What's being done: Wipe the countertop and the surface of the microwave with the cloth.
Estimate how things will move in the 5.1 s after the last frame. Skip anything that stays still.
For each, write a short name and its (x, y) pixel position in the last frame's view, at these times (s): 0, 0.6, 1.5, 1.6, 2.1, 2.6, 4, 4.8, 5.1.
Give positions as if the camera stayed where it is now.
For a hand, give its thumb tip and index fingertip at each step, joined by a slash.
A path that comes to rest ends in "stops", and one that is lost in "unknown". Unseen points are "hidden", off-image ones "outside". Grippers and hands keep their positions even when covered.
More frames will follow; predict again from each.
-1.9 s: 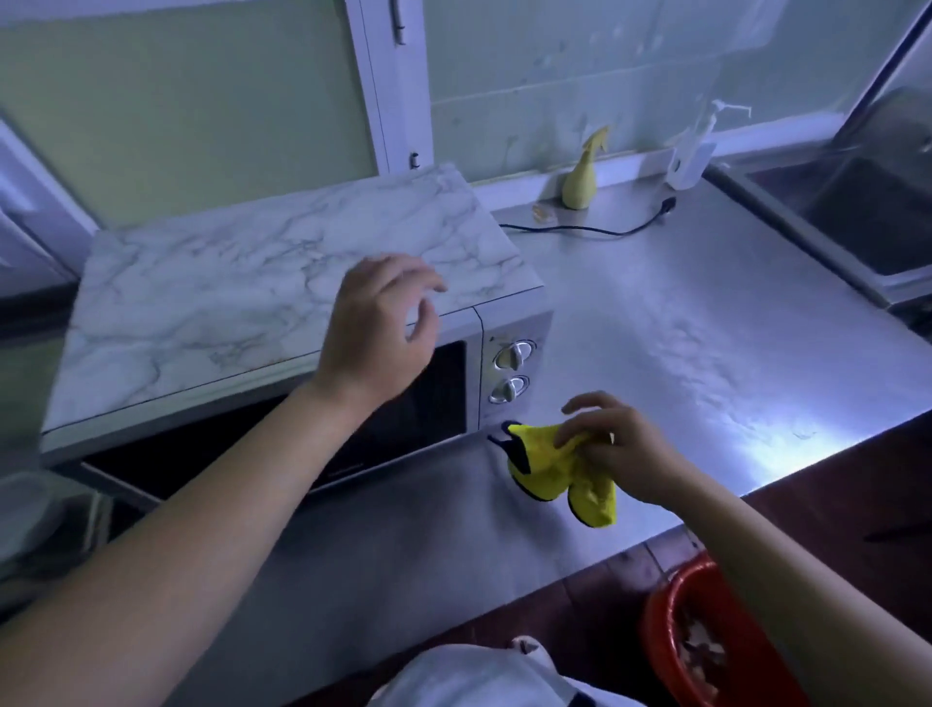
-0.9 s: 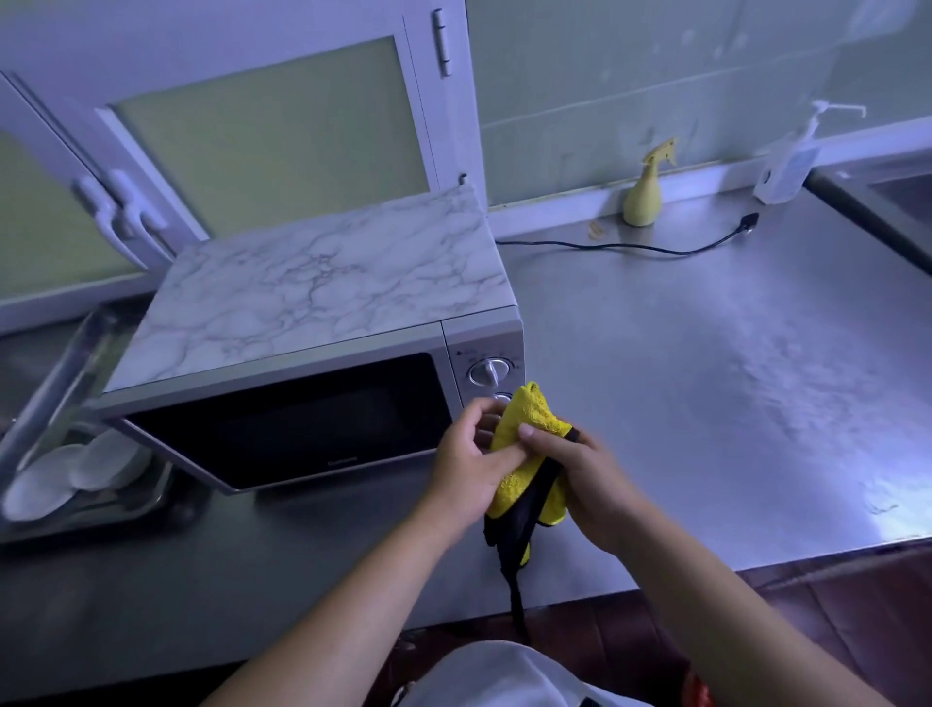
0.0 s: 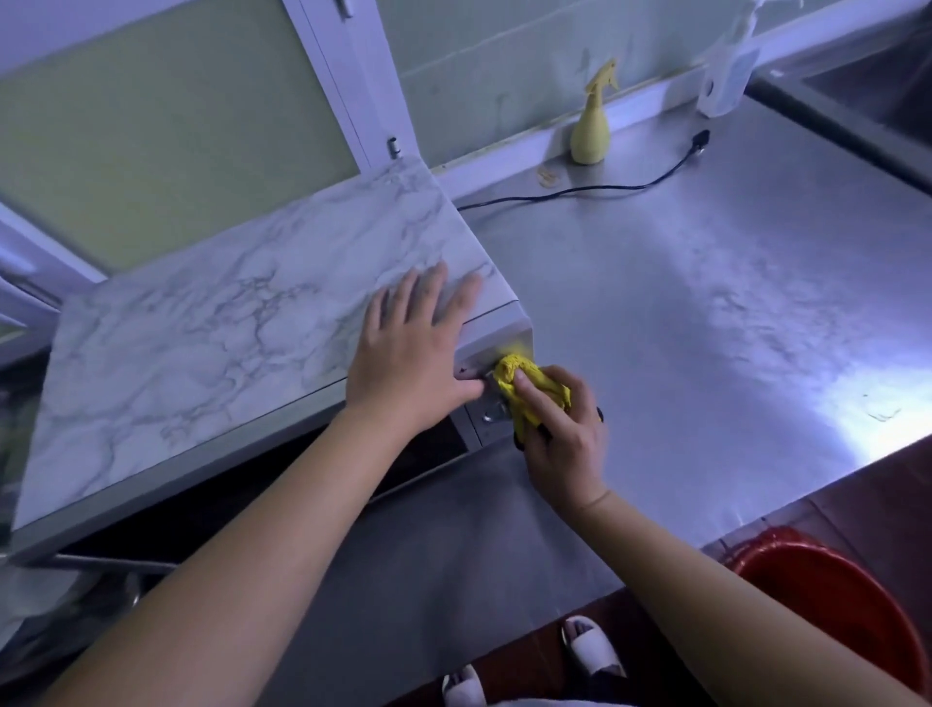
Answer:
yellow cloth with black trim: (527, 394) (544, 427) (542, 437) (547, 445) (526, 411) (529, 440) (535, 455) (489, 429) (498, 459)
left hand: (480, 382)/(471, 272) (486, 378)/(469, 273) (491, 382)/(469, 272) (489, 382)/(468, 272) (485, 381)/(469, 271) (493, 380)/(467, 271) (489, 380)/(471, 275) (459, 320)/(484, 290) (463, 322)/(487, 289)
right hand: (536, 402)/(522, 372) (560, 425)/(552, 378) (540, 436)/(520, 416) (544, 436)/(525, 418) (538, 397)/(517, 379) (533, 438)/(520, 422) (534, 443)/(517, 430) (497, 427)/(494, 410) (506, 455)/(508, 432)

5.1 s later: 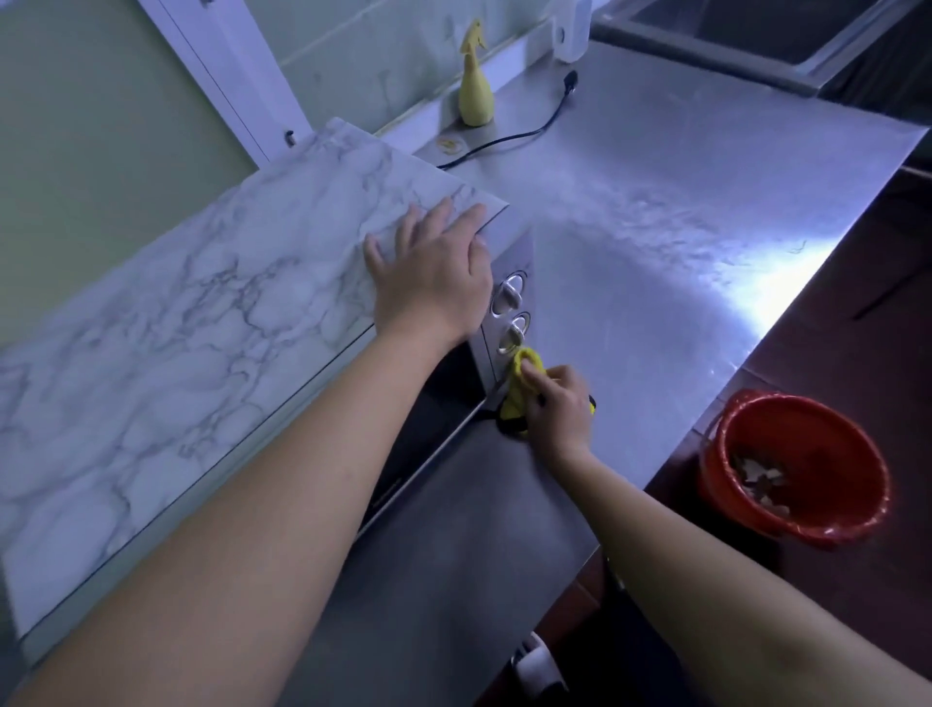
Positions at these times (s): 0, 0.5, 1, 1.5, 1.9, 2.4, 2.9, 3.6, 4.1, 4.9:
yellow cloth with black trim: (520, 389) (485, 327) (491, 412) (529, 361) (458, 501) (564, 401) (547, 343) (570, 428) (629, 405) (608, 407)
left hand: (468, 237)/(475, 205) (453, 243)/(471, 207) (480, 261)/(470, 207) (479, 260)/(470, 209) (479, 260)/(469, 210) (479, 259)/(467, 210) (481, 260)/(469, 209) (482, 258)/(462, 208) (628, 367)/(574, 305) (575, 403)/(579, 399)
right hand: (526, 382)/(519, 361) (501, 324)/(501, 287) (511, 387)/(512, 371) (543, 335)/(547, 317) (454, 466)/(446, 443) (578, 370)/(595, 346) (541, 337)/(547, 331) (559, 397)/(570, 407) (613, 363)/(593, 383) (648, 411)/(618, 407)

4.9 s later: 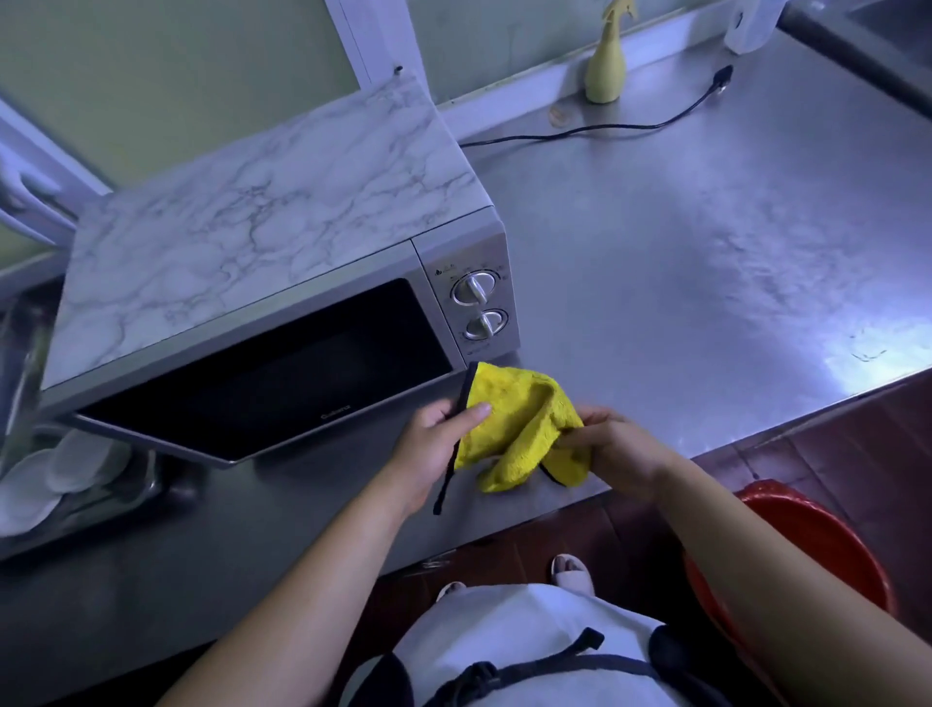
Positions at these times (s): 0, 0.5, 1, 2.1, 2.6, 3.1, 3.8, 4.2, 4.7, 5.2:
yellow cloth with black trim: (518, 424) (502, 420) (582, 405) (533, 354) (501, 358) (502, 347) (480, 325) (484, 349) (497, 277) (502, 343)
left hand: (488, 407)/(497, 406) (487, 377)/(498, 360) (433, 278)/(454, 274) (434, 195)/(433, 163) (434, 200)/(429, 165) (432, 204)/(430, 171) (433, 205)/(428, 170) (433, 210)/(426, 174) stops
right hand: (552, 444)/(531, 429) (538, 446)/(522, 435) (591, 361)/(586, 381) (506, 368)/(509, 346) (479, 360)/(469, 356) (469, 354)/(468, 346) (444, 351)/(441, 337) (473, 361)/(469, 342) (486, 293)/(486, 275) (510, 324)/(517, 309)

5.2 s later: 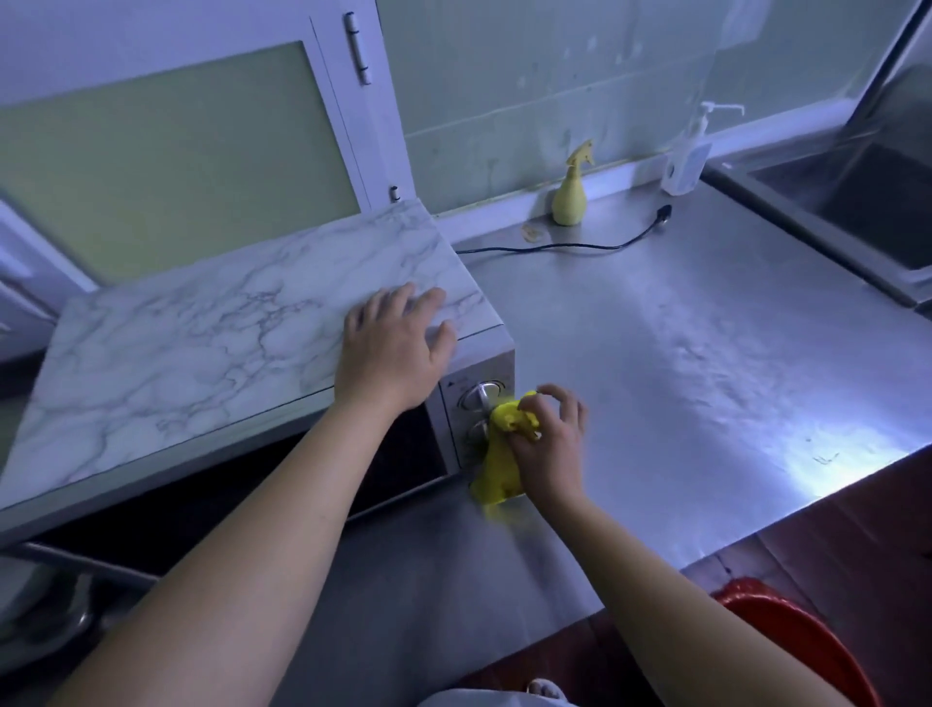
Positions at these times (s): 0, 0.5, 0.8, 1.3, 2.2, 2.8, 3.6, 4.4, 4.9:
yellow cloth with black trim: (504, 449) (531, 460) (509, 423) (499, 479) (479, 486) (528, 348) (552, 511) (545, 518) (459, 553)
left hand: (443, 326)/(435, 294) (441, 323)/(435, 293) (439, 323)/(434, 294) (439, 321)/(433, 293) (439, 320)/(431, 292) (438, 320)/(429, 293) (438, 321)/(427, 295) (539, 539)/(524, 494) (388, 548)/(393, 518)
right hand: (511, 430)/(518, 415) (539, 442)/(544, 420) (508, 406)/(519, 378) (513, 461)/(525, 442) (498, 464)/(516, 467) (514, 347)/(497, 309) (535, 469)/(549, 484) (533, 452)/(521, 460) (481, 487)/(472, 471)

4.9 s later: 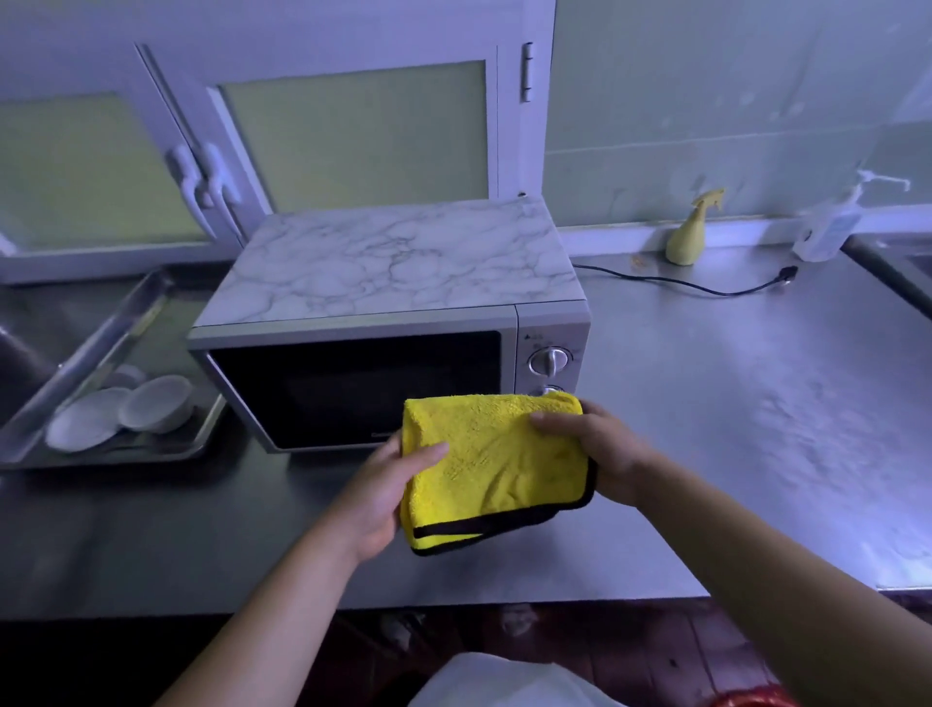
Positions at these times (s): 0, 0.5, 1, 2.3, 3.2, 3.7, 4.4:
yellow cloth with black trim: (495, 466) (484, 459) (455, 482) (242, 433) (580, 484) (647, 470) (647, 470)
left hand: (442, 438)/(450, 425) (499, 421)/(505, 408) (403, 425)/(419, 418) (294, 309)/(315, 283) (414, 412)/(433, 397) (430, 386)/(417, 377) (382, 294)/(291, 353)
right hand: (529, 420)/(524, 414) (510, 421)/(487, 420) (485, 475)/(496, 465) (292, 440)/(299, 439) (628, 480)/(628, 474) (704, 407)/(708, 409) (480, 230)/(502, 216)

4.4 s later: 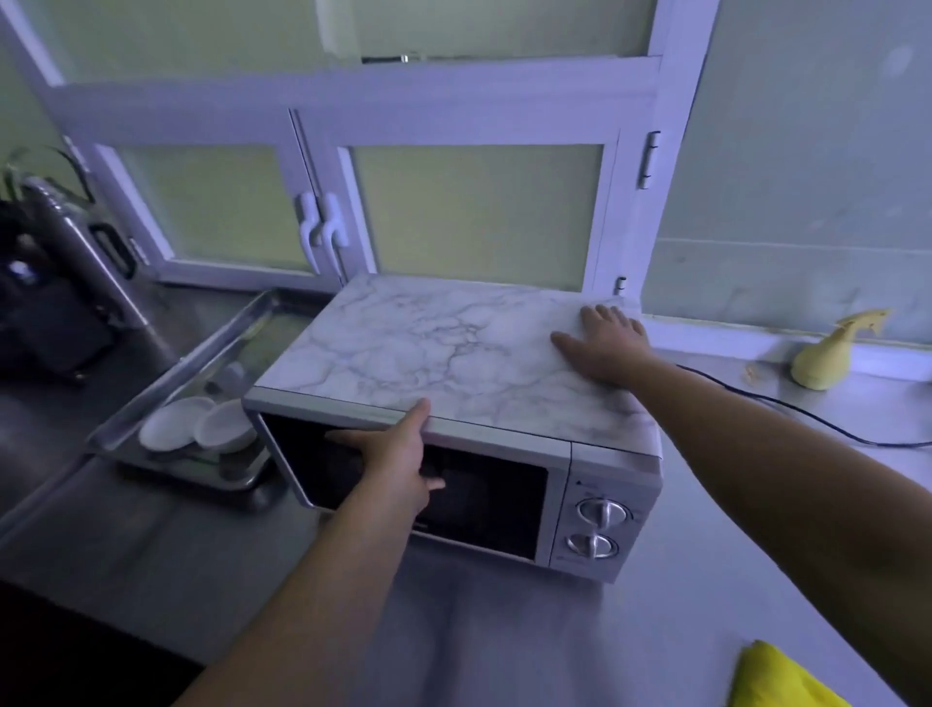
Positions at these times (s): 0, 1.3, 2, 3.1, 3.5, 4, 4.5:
yellow cloth with black trim: (783, 682) (783, 682) (783, 682) (783, 682) outside (519, 671) (237, 631)
marble-topped microwave: (459, 413) (504, 462) (486, 470) (507, 398) stops
left hand: (430, 396)/(331, 434) (408, 355)/(386, 345) (356, 477)/(358, 441) (475, 517)/(502, 520) (529, 609)/(556, 614) (555, 664)/(595, 587) (444, 627)/(464, 607)
right hand: (557, 333)/(587, 316) (621, 440)/(701, 445) (607, 501)/(669, 504) (754, 660)/(795, 655) (765, 701)/outside (601, 667)/(639, 638) (366, 616)/(482, 585)

